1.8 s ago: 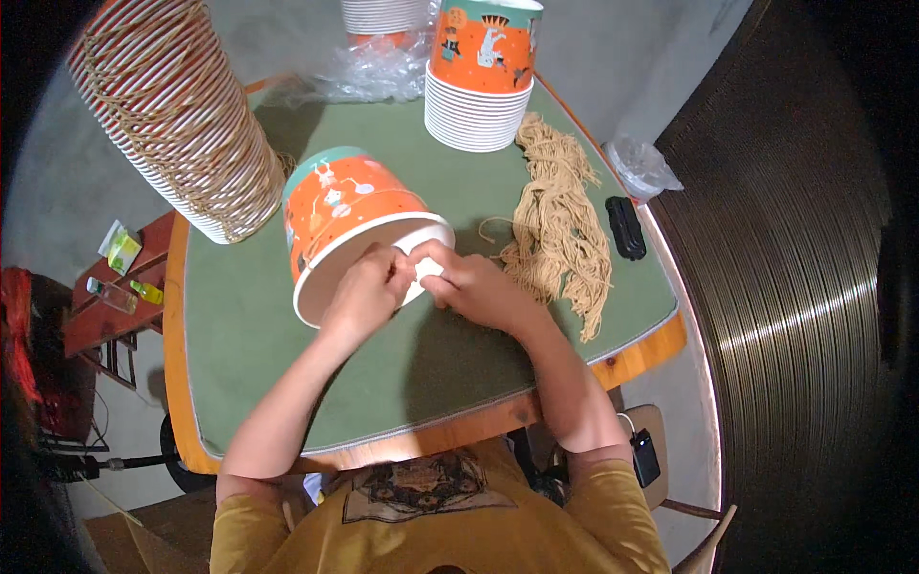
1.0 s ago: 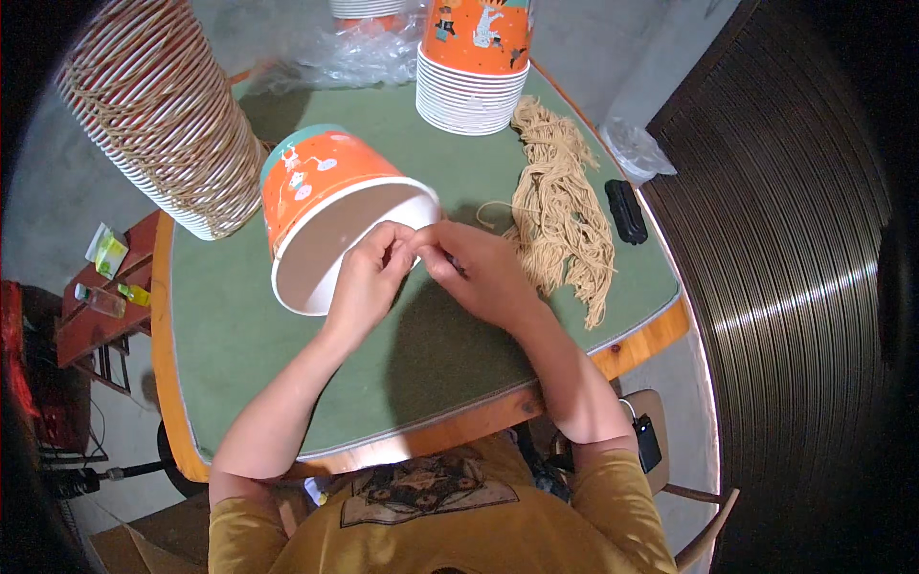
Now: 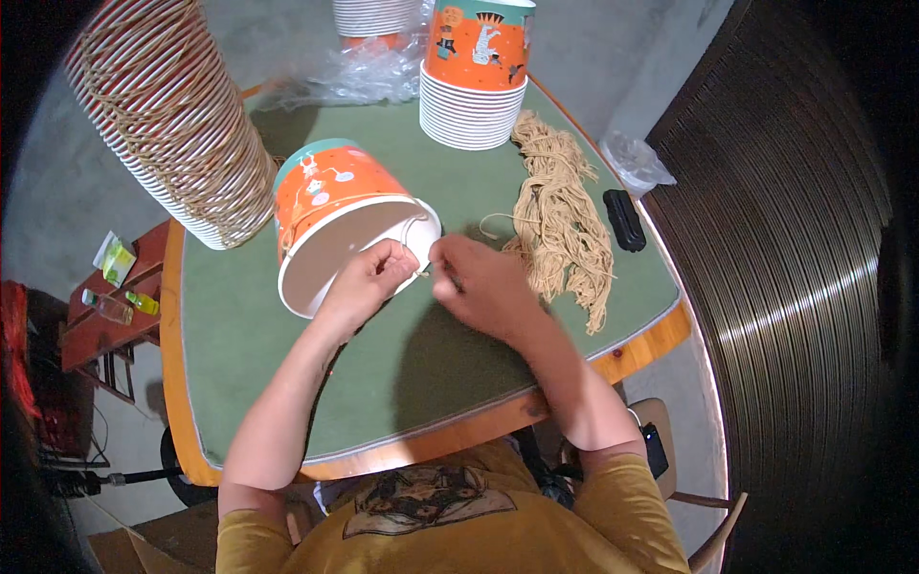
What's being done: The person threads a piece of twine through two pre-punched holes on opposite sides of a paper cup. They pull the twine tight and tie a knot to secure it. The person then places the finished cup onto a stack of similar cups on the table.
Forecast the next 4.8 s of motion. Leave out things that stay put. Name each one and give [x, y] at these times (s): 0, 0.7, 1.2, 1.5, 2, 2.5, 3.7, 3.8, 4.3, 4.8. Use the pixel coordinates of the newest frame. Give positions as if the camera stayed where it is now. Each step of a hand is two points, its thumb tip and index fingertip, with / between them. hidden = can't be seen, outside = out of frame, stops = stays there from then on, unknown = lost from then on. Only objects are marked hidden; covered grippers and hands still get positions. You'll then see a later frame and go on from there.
right hand: [439, 275]/[440, 258] [425, 276]/[434, 267] [426, 282]/[428, 277] [425, 274]/[424, 268] [427, 277]/[427, 258] [420, 281]/[428, 267] [420, 282]/[429, 267] [419, 282]/[431, 268] [420, 287]/[428, 272] [423, 284]/[428, 261]

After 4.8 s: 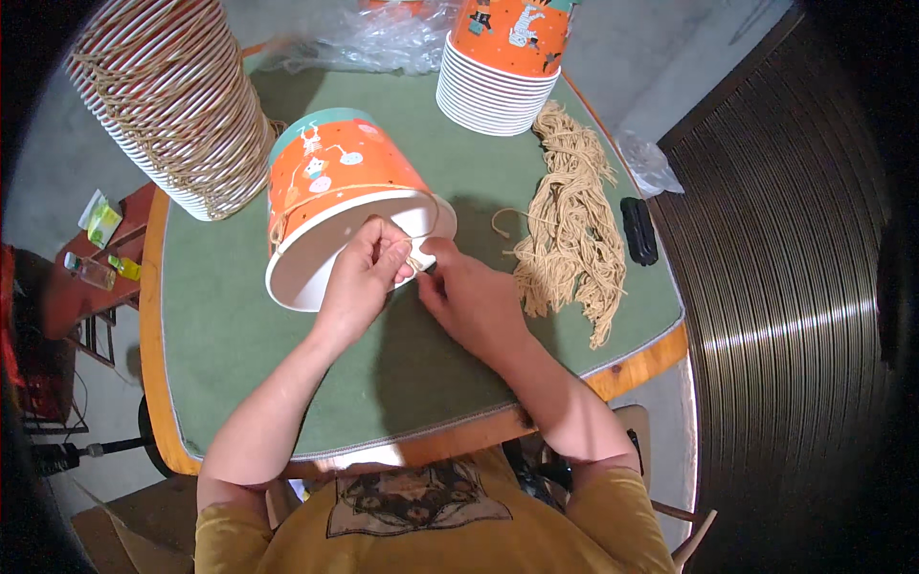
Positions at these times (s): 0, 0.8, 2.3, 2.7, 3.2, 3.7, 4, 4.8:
orange Halloween paper cup: [353, 205] [352, 205] [381, 188] [377, 189] [379, 188] [368, 189] stops
piece of tan twine: [383, 185] [382, 183] [395, 206] [392, 211] [394, 213] [382, 220] [383, 221] [396, 214]
left hand: [407, 241]/[404, 251] [405, 236]/[404, 245] [431, 250]/[421, 243] [420, 260]/[406, 264] [414, 270]/[408, 263] [410, 264]/[406, 267] [405, 258]/[403, 262] [400, 265]/[401, 243]
right hand: [425, 277]/[434, 252] [426, 278]/[435, 272] [429, 291]/[432, 269] [426, 286]/[422, 257] [425, 275]/[425, 258] [425, 282]/[433, 267] [415, 277]/[429, 262] [417, 265]/[426, 265]

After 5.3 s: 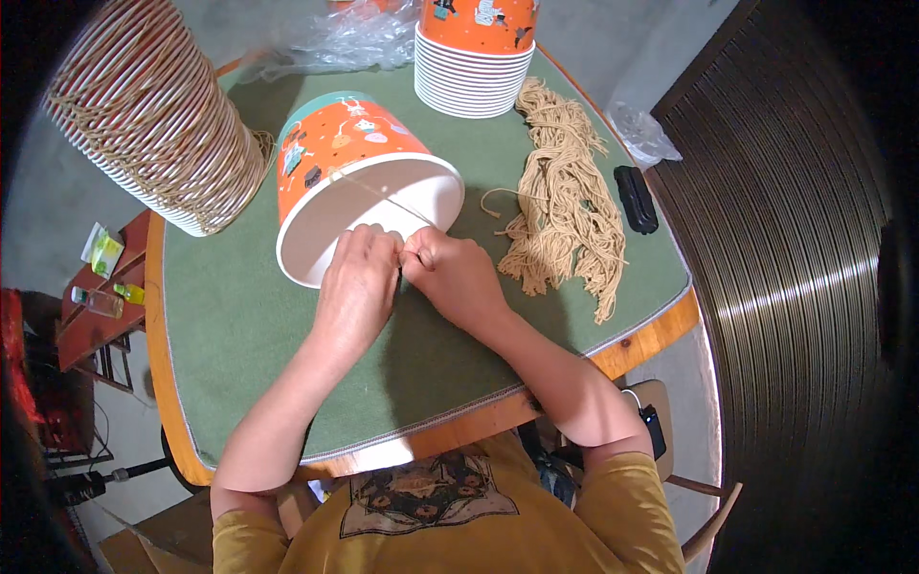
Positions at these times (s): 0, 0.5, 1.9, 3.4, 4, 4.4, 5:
orange Halloween paper cup: [360, 184] [348, 186] [351, 181] [349, 179] [340, 181] stops
piece of tan twine: [395, 204] [373, 209] [383, 197] [381, 199] [363, 206] [363, 211] [361, 221]
left hand: [390, 260]/[389, 252] [387, 252]/[378, 249] [375, 262]/[377, 250] [380, 258]/[375, 254] stops
right hand: [407, 257]/[419, 256] [408, 253]/[411, 247] [402, 249]/[402, 253] [399, 248]/[399, 253] [402, 256]/[409, 252] [412, 264]/[421, 259] [407, 276]/[418, 270]

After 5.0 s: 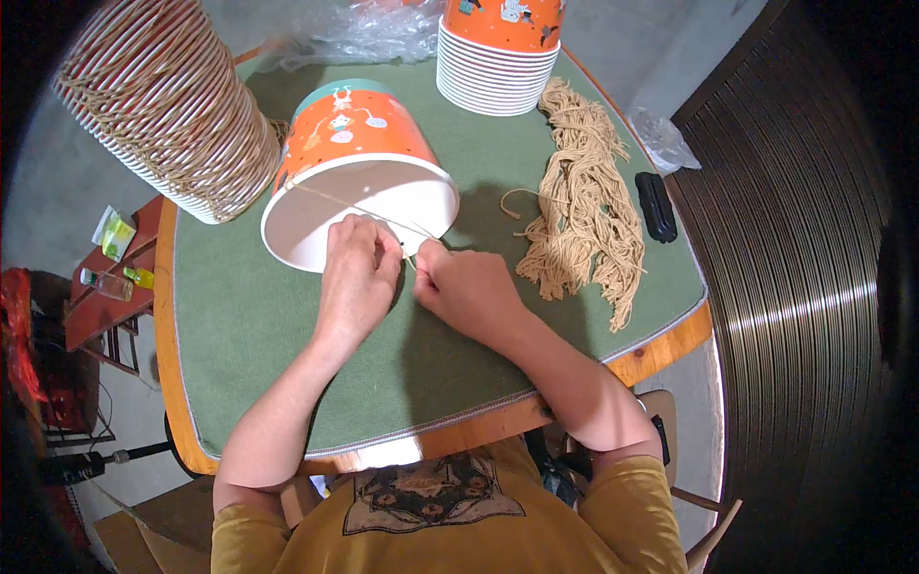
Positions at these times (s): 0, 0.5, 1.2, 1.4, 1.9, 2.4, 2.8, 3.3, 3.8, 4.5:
orange Halloween paper cup: [355, 174] [356, 176] [360, 171] [363, 167] [337, 150] [340, 145] [343, 146] [343, 148] [344, 147] [331, 255]
piece of tan twine: [378, 215] [374, 220] [385, 212] [408, 188] [400, 135] [360, 122] [375, 142] [378, 152] [441, 124] hidden
left hand: [392, 249]/[383, 250] [388, 248]/[384, 248] [391, 262]/[387, 233] [376, 267]/[381, 234] [340, 243]/[341, 219] [360, 238]/[346, 210] [359, 237]/[345, 210] [370, 239]/[349, 225] [364, 230]/[341, 226] [245, 173]/[255, 179]
right hand: [422, 274]/[434, 268] [420, 280]/[430, 273] [417, 274]/[427, 268] [417, 259]/[426, 259] [404, 210]/[401, 187] [387, 220]/[384, 198] [403, 249]/[387, 237] [396, 240]/[397, 231] [463, 196]/[474, 186] [430, 299]/[448, 270]

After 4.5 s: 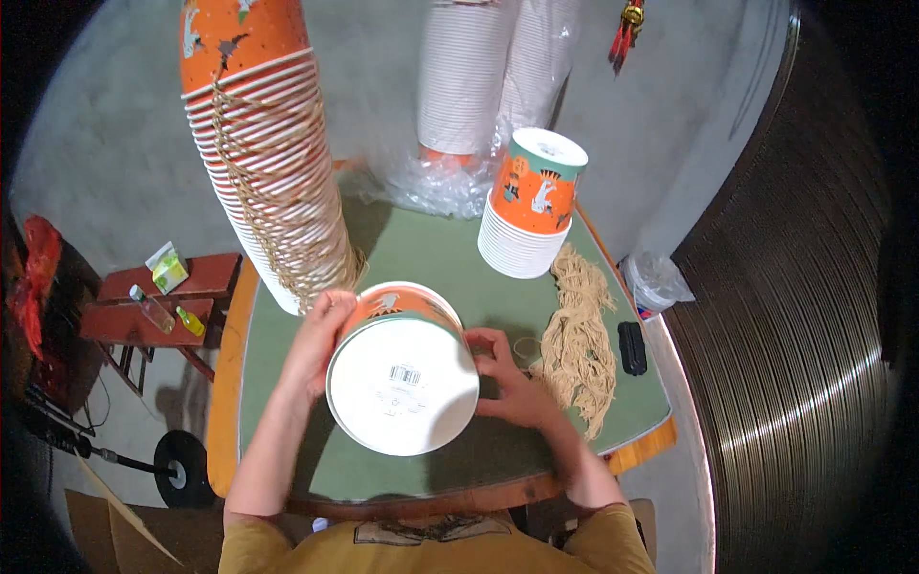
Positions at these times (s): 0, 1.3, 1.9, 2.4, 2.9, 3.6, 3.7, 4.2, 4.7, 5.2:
orange Halloween paper cup: [402, 366] outside outside outside [248, 11] [246, 20] stops
piece of tan twine: hidden outside outside outside [263, 18] [262, 33] [265, 80] hidden hidden hidden
right hand: [461, 405]/[475, 388] outside outside [262, 26]/[270, 23] [264, 52]/[275, 48] [273, 72]/[280, 67] [298, 73]/[302, 65] [546, 229]/[556, 199] [552, 180]/[565, 162] [562, 168]/[569, 158]

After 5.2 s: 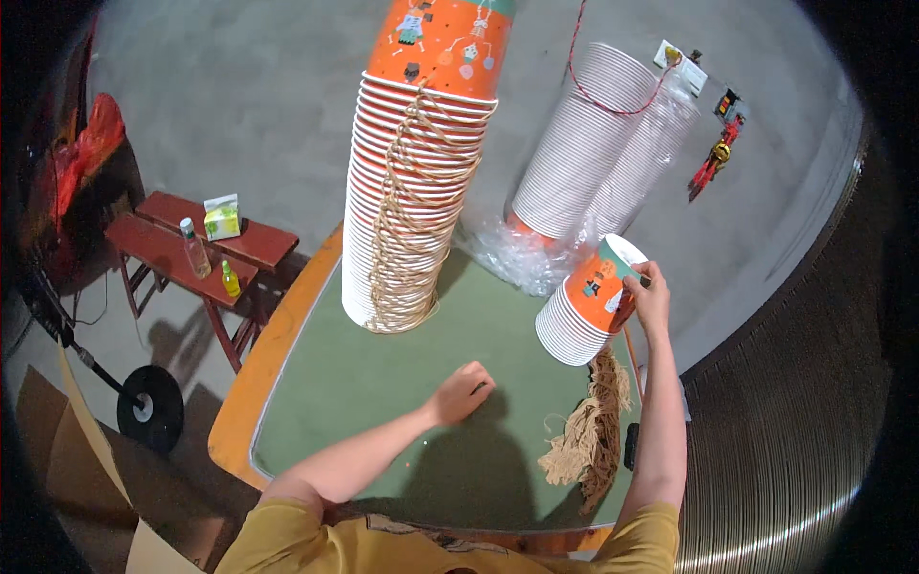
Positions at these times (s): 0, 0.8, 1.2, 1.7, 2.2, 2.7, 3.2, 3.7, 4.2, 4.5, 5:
orange Halloween paper cup: [605, 283] [701, 309] [556, 363] [546, 362] [541, 361] [552, 358] [540, 356] stops
left hand: [490, 389]/[490, 386] [484, 384]/[486, 368] [459, 351]/[468, 345] [458, 356]/[468, 353] [464, 357]/[471, 354] [466, 354]/[480, 359] [477, 361]/[479, 361] [475, 370]/[478, 358] [469, 359]/[468, 359] stops
right hand: [631, 279]/[639, 272] [657, 342]/[674, 337] [534, 390]/[541, 390] [524, 391]/[528, 394] [516, 396]/[525, 392] [532, 397]/[543, 394] [513, 406]/[526, 400] [526, 405]/[541, 403] [519, 403]/[527, 403] [514, 405]/[523, 402] [520, 404]/[530, 401]

